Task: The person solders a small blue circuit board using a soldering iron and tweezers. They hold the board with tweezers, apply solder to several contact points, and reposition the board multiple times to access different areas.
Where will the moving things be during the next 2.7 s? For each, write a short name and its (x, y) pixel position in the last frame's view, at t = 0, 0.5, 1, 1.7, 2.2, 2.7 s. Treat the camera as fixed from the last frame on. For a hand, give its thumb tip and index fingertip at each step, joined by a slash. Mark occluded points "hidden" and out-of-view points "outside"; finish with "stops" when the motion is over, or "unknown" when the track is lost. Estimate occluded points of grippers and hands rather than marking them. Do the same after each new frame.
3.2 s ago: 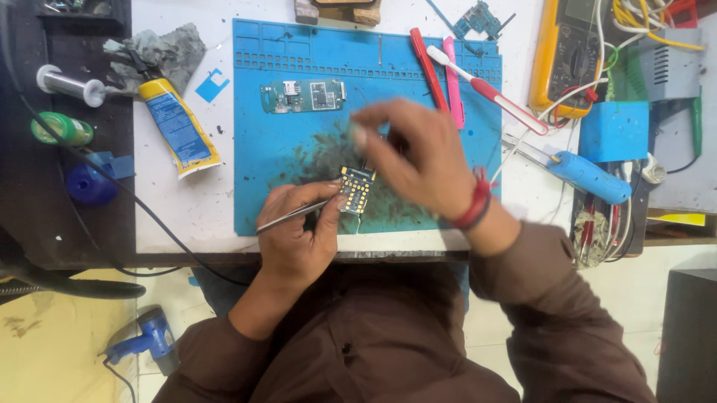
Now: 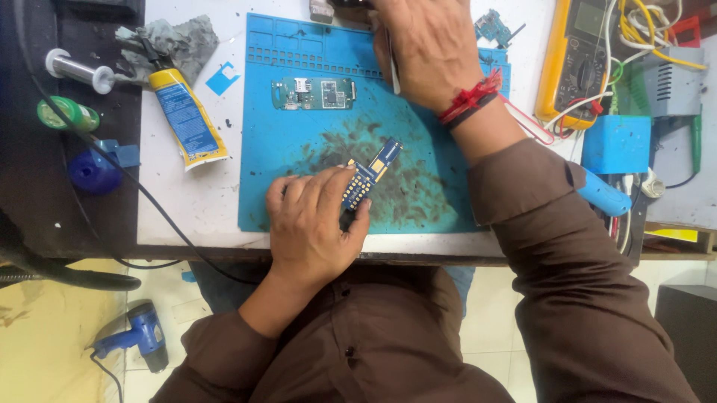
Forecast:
metal tweezers: (393, 62) (403, 52) (395, 71) (398, 75) (401, 55) (400, 53)
right hand: (387, 26)/(379, 11) (402, 26)/(393, 14) (389, 44)/(371, 11) (396, 48)/(380, 18) (400, 36)/(395, 24) (397, 32)/(395, 21)

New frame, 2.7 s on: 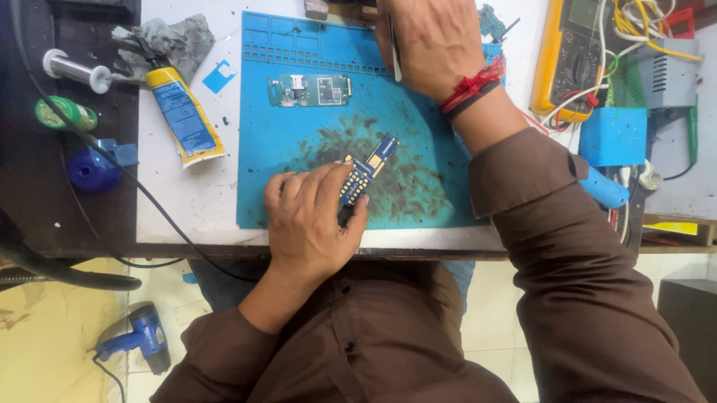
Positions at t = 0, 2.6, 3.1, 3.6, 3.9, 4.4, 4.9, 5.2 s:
metal tweezers: (393, 47) (394, 31) (394, 36) (394, 41) (397, 102) (423, 214) (428, 204) (438, 194)
left hand: (362, 195)/(347, 165) (359, 196)/(343, 165) (359, 196)/(343, 165) (360, 197)/(345, 164) (361, 196)/(347, 164) (365, 211)/(356, 196) (363, 217)/(351, 209) (366, 215)/(343, 215)
right hand: (390, 27)/(388, 15) (402, 26)/(396, 35) unknown

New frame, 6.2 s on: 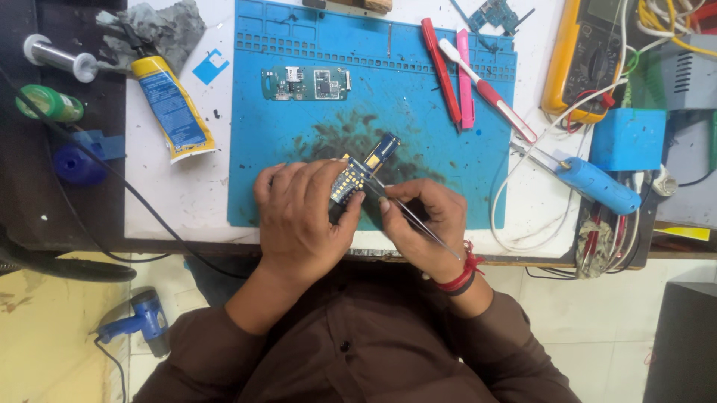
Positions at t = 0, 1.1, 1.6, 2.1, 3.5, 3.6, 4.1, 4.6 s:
metal tweezers: (412, 217) (395, 33) (454, 124) (418, 213) stops
right hand: (385, 201)/(390, 192) (396, 12)/(392, 13) (444, 122)/(442, 68) (393, 199)/(397, 184) (395, 195)/(398, 185) stops

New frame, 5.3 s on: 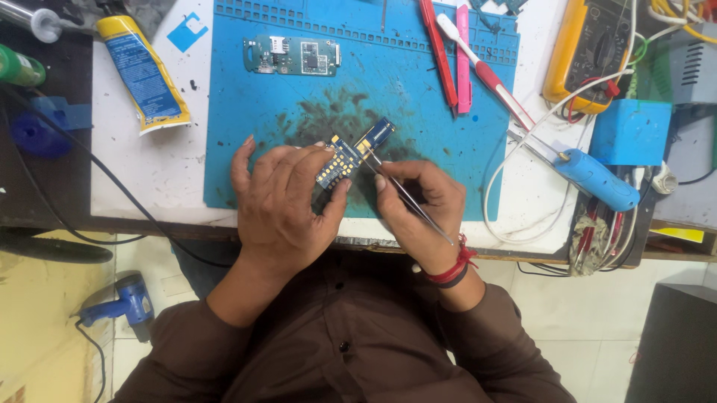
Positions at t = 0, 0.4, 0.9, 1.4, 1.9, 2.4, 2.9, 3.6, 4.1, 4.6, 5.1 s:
metal tweezers: (410, 199) (407, 201) (407, 200) (405, 202) (404, 203) (401, 202) (400, 202) (428, 184) (416, 199) (409, 200) (411, 202)
left hand: (344, 181)/(327, 150) (342, 181)/(326, 150) (344, 182)/(328, 151) (345, 182)/(328, 152) (344, 184)/(329, 153) (344, 181)/(329, 153) (345, 183)/(329, 153) (344, 180)/(346, 148) (344, 175)/(341, 133) (348, 180)/(346, 137) (349, 180)/(346, 136)
right hand: (380, 180)/(384, 169) (379, 182)/(384, 171) (379, 182)/(383, 169) (378, 181)/(383, 169) (376, 184)/(382, 169) (375, 182)/(381, 167) (374, 181)/(381, 165) (405, 176)/(418, 150) (389, 180)/(396, 164) (385, 181)/(391, 171) (385, 183)/(390, 173)

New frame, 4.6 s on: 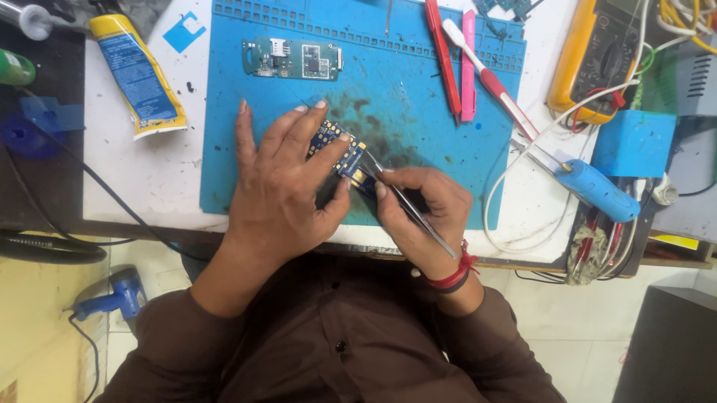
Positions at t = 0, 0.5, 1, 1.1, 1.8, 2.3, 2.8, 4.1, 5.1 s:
metal tweezers: (408, 205) (409, 206) (410, 209) (411, 210) (388, 268) (66, 400) outside (283, 185) (289, 190)
black corded soldering iron: hidden hidden hidden hidden hidden hidden (244, 63) (427, 257) (426, 255)
left hand: (346, 182)/(344, 138) (347, 182)/(344, 137) (346, 183)/(346, 138) (347, 182)/(346, 138) (328, 242)/(341, 218) (160, 355)/(138, 335) outside (337, 177)/(324, 173) (340, 181)/(325, 177)
right hand: (383, 184)/(390, 174) (383, 186)/(389, 176) (382, 192)/(387, 181) (382, 192)/(386, 184) (336, 268)/(352, 240) (47, 25)/outside (142, 23)/(162, 42) (391, 229)/(400, 221) (391, 227)/(400, 219)

